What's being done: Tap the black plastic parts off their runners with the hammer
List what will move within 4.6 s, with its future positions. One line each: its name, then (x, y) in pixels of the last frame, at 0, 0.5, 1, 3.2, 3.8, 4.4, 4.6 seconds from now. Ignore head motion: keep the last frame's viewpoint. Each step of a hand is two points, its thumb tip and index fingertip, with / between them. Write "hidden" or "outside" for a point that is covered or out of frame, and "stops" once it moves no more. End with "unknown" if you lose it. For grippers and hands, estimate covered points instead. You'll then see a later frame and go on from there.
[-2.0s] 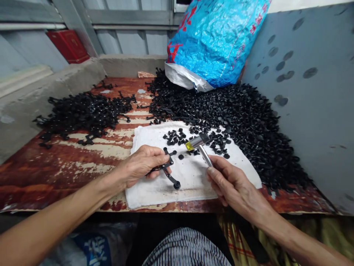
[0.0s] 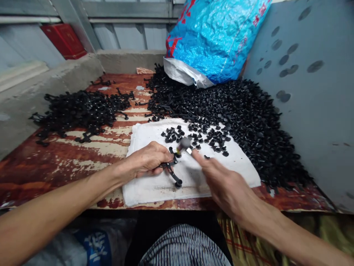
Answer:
small hammer with yellow tip: (191, 151) (199, 143) (195, 135) (241, 159) (233, 161) stops
black branched plastic runner: (170, 165) (173, 166) (175, 167) hidden (172, 145) stops
right hand: (212, 174)/(196, 147) (218, 179)/(199, 148) (210, 156)/(192, 141) (235, 163)/(231, 164) (228, 162)/(223, 165) stops

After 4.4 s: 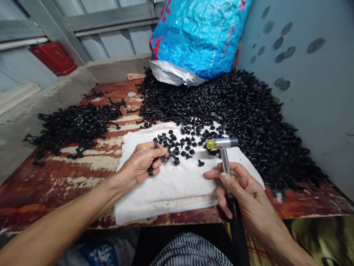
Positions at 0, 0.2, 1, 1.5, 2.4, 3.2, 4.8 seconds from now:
small hammer with yellow tip: (226, 167) (226, 167) (226, 167) (224, 167) (222, 166) hidden (223, 151)
left hand: (169, 151)/(165, 151) (168, 151)/(164, 151) (168, 151)/(164, 151) (167, 150)/(165, 151) (167, 150)/(164, 150) (167, 150)/(164, 152) (149, 101)/(149, 103)

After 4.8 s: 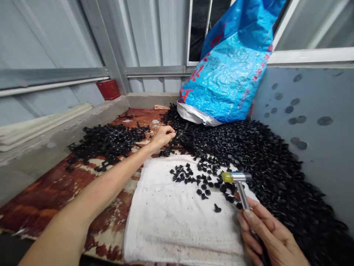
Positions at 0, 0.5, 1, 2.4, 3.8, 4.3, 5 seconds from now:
small hammer with yellow tip: (244, 202) (252, 205) (251, 203) (230, 208) stops
black branched plastic runner: hidden hidden hidden (177, 178) (172, 188) (178, 197) (166, 189)
left hand: (175, 135)/(175, 137) (175, 142)/(172, 140) (185, 127)/(184, 125) (184, 182)/(182, 183) (173, 188)/(178, 192) (179, 190)/(177, 199) (169, 190)/(162, 197)
right hand: (242, 207)/(235, 204) (243, 214)/(241, 218) (243, 212)/(242, 215) (218, 211)/(220, 215) (218, 209)/(222, 212) (218, 210)/(222, 211) (221, 211)/(225, 212)

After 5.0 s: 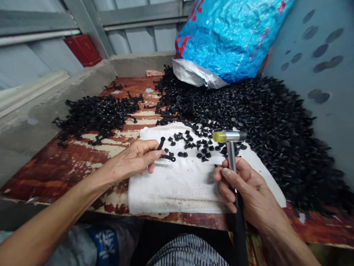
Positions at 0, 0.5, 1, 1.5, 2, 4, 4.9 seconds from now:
small hammer with yellow tip: (232, 163) (230, 162) (231, 162) (230, 163) (229, 163) (169, 143) (207, 162)
black branched plastic runner: (163, 153) (168, 156) (186, 162) (153, 165) (147, 154) (149, 152) (160, 169)
left hand: (166, 153)/(160, 161) (170, 157)/(170, 163) (187, 161)/(185, 170) (169, 160)/(158, 167) (159, 149)/(153, 153) (155, 148)/(152, 155) (165, 169)/(158, 175)
right hand: (222, 167)/(225, 169) (219, 167)/(223, 167) (220, 166)/(224, 168) (219, 168)/(223, 168) (218, 169)/(223, 169) (193, 163)/(171, 141) (213, 174)/(202, 151)

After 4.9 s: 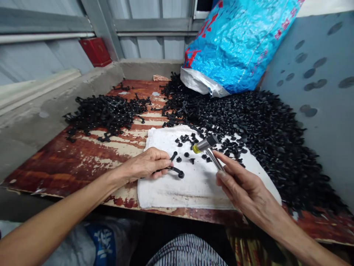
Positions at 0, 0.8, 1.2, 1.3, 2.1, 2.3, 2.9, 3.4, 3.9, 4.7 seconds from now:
small hammer with yellow tip: (215, 161) (215, 165) (196, 147) (192, 153) (219, 151) (212, 157) (223, 163) (223, 167) (216, 156) (209, 143)
black branched plastic runner: (171, 166) (175, 166) (175, 166) (174, 168) (194, 153) (188, 157) (179, 162) stops
left hand: (177, 165)/(169, 171) (181, 166)/(170, 172) (182, 166)/(169, 172) (181, 166)/(169, 172) (178, 152)/(173, 149) (196, 163)/(188, 166) (184, 156)/(179, 162) stops
right hand: (221, 172)/(211, 151) (221, 177)/(210, 158) (214, 175)/(197, 149) (212, 176)/(195, 150) (204, 156)/(208, 161) (201, 160)/(205, 165) (215, 168)/(212, 178) (217, 170)/(215, 182) (221, 169)/(210, 153) (223, 166)/(206, 140)

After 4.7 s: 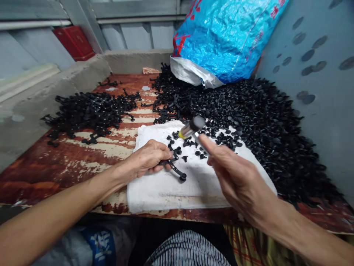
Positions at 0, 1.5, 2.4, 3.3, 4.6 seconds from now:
small hammer with yellow tip: (199, 140) (195, 151) (187, 151) (204, 158) (202, 158)
black branched plastic runner: (171, 162) (168, 166) (150, 154) (161, 156) (161, 157)
left hand: (174, 155)/(170, 161) (178, 163)/(170, 164) (156, 152)/(151, 152) (166, 154)/(162, 154) (166, 156)/(162, 156)
right hand: (215, 164)/(195, 137) (190, 159)/(191, 163) (180, 155)/(175, 158) (196, 164)/(195, 169) (200, 167)/(197, 171)

